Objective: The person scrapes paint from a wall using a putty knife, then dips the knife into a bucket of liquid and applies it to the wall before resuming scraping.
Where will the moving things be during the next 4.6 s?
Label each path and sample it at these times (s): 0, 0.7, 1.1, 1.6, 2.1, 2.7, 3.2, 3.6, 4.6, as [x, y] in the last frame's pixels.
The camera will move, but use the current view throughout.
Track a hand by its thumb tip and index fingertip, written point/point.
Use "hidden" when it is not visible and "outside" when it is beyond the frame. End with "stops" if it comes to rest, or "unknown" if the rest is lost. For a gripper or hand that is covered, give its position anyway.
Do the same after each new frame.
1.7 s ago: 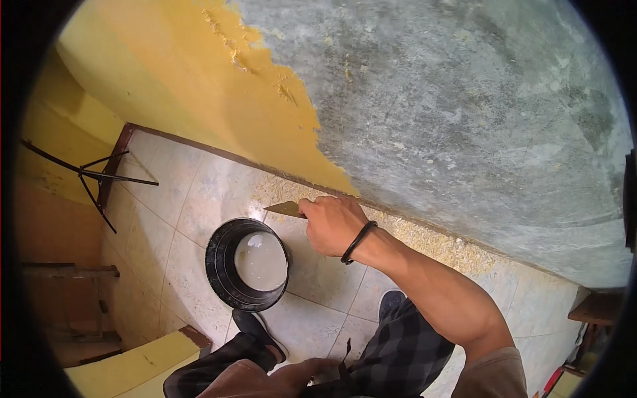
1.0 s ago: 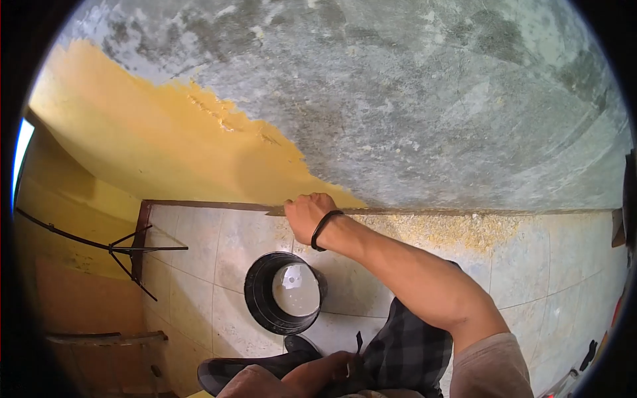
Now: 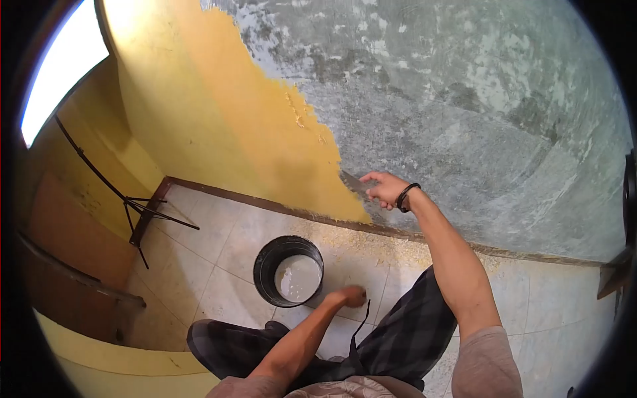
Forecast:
putty knife with wooden handle: [362, 189] [329, 188] [301, 198] [284, 213] [290, 213] [318, 194] [314, 111] [259, 61] [348, 201]
left hand: [366, 299]/[361, 299] [341, 233]/[339, 233] [303, 211]/[316, 207] [285, 216]/[297, 213] [294, 217]/[305, 216] [323, 210]/[339, 211] [350, 218]/[367, 216] [341, 212]/[355, 209] [334, 206]/[339, 204]
right hand: [369, 196]/[361, 183] [334, 193]/[331, 185] [303, 204]/[307, 199] [350, 350]/[344, 334] [354, 359]/[342, 335] [328, 220]/[328, 196] [302, 86]/[315, 78] [247, 48]/[257, 36] [354, 203]/[360, 191]

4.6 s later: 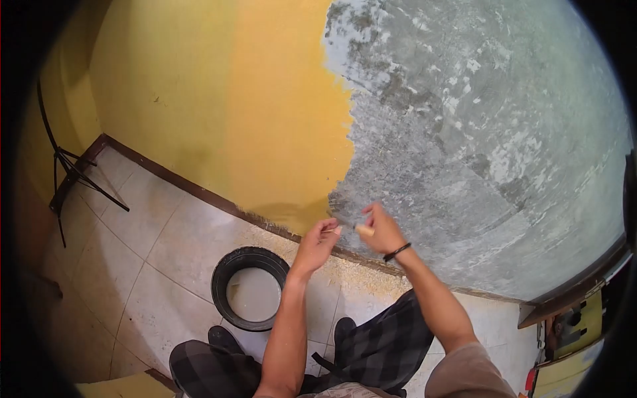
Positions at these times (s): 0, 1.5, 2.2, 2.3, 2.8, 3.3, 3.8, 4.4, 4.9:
putty knife with wooden handle: [352, 226] [349, 238] [344, 228] [345, 229] [343, 225] [347, 225] [342, 226] stops
right hand: [359, 229]/[366, 219] [354, 246]/[350, 235] [347, 235]/[346, 227] [349, 238]/[348, 230] [345, 234]/[342, 228] [349, 235]/[346, 230] [346, 235]/[342, 230] [343, 232]/[342, 230] [337, 233]/[337, 231]

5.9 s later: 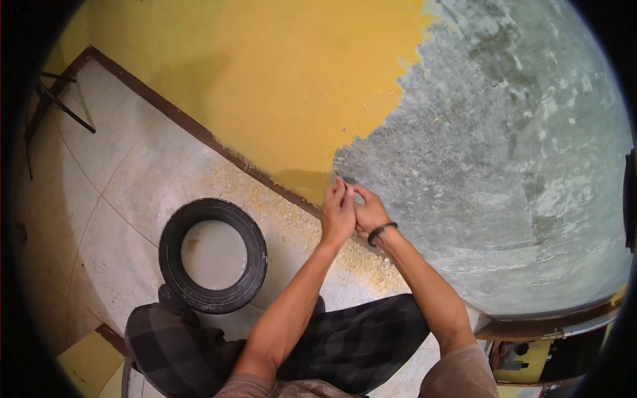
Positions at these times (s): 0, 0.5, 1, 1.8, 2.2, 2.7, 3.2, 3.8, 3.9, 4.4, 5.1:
putty knife with wooden handle: [349, 190] [350, 189] [344, 182] [348, 177] [337, 171] [346, 178] [339, 176] [341, 179] [328, 173] [337, 180] [330, 163]
left hand: [349, 187]/[344, 178] [348, 184]/[349, 184] [348, 179]/[351, 187] [343, 171]/[346, 176] [337, 168]/[339, 174] [347, 172]/[350, 178] [337, 171]/[339, 176] [344, 174]/[340, 174] [334, 168]/[329, 171] [336, 170]/[334, 176] [343, 169]/[329, 156]
right hand: [348, 195]/[344, 189] [348, 197]/[345, 191] [348, 198]/[344, 188] [341, 188]/[338, 180] [335, 186]/[333, 178] [341, 188]/[340, 183] [335, 188]/[334, 185] [333, 185]/[331, 182] [330, 184]/[327, 181] [337, 183]/[337, 176] [336, 170]/[331, 158]

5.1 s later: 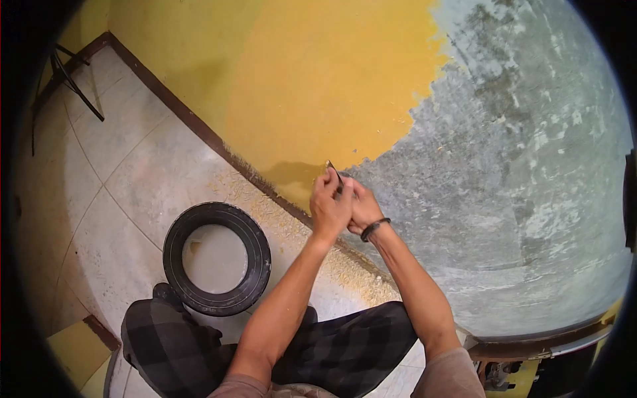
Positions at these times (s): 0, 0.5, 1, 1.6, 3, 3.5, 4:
putty knife with wooden handle: [339, 180] [359, 190] [350, 183] [334, 177] [365, 197] [358, 186] [359, 188]
left hand: [351, 186]/[338, 174] [361, 186]/[350, 178] [353, 179]/[348, 184] [336, 168]/[335, 172] [356, 173]/[366, 190] [348, 163]/[362, 184] [356, 167]/[368, 192]
right hand: [345, 187]/[339, 176] [360, 210]/[357, 190] [351, 202]/[349, 187] [340, 195]/[338, 179] [364, 209]/[365, 187] [357, 195]/[353, 187] [360, 200]/[356, 190]

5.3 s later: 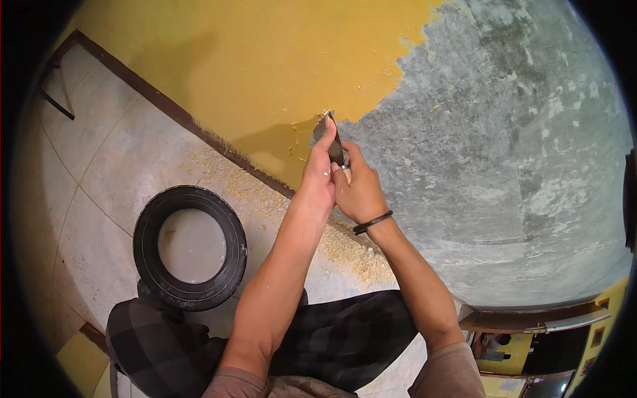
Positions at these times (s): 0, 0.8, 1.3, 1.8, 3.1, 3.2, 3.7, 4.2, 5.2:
putty knife with wooden handle: [337, 151] [348, 161] [343, 152] [365, 165] [357, 149] [360, 152] [355, 155] [361, 160] [350, 146]
left hand: [332, 123]/[348, 143] [346, 125]/[354, 147] [337, 115]/[349, 135] [358, 128]/[368, 147] [353, 115]/[368, 137] [357, 118]/[372, 141] [356, 117]/[366, 137] [357, 121]/[366, 140] [346, 110]/[358, 131]
right hand: [336, 167]/[341, 142] [347, 178]/[354, 155] [343, 169]/[347, 144] [363, 181]/[366, 157] [359, 167]/[362, 145] [363, 174]/[367, 151] [352, 174]/[358, 151] [360, 176]/[367, 149] [347, 163]/[356, 142]

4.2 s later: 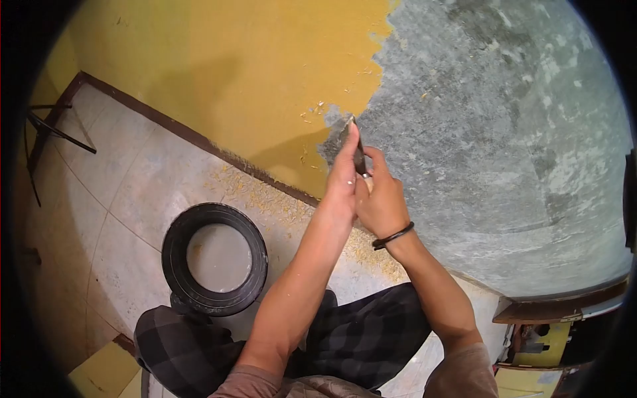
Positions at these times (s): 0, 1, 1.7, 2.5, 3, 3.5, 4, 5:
putty knife with wooden handle: [360, 161] [348, 149] [340, 137] [357, 140] [374, 154] [367, 152] [383, 159] [385, 150]
left hand: [351, 123]/[365, 141] [337, 115]/[356, 133] [327, 101]/[344, 119] [346, 106]/[367, 122] [363, 114]/[378, 133] [356, 108]/[372, 126] [376, 121]/[388, 140] [378, 112]/[388, 129]
right hand: [359, 176]/[364, 149] [347, 166]/[354, 144] [340, 154]/[346, 133] [356, 155]/[363, 134] [370, 169]/[377, 145] [364, 164]/[372, 142] [380, 175]/[386, 153] [384, 166]/[392, 143]

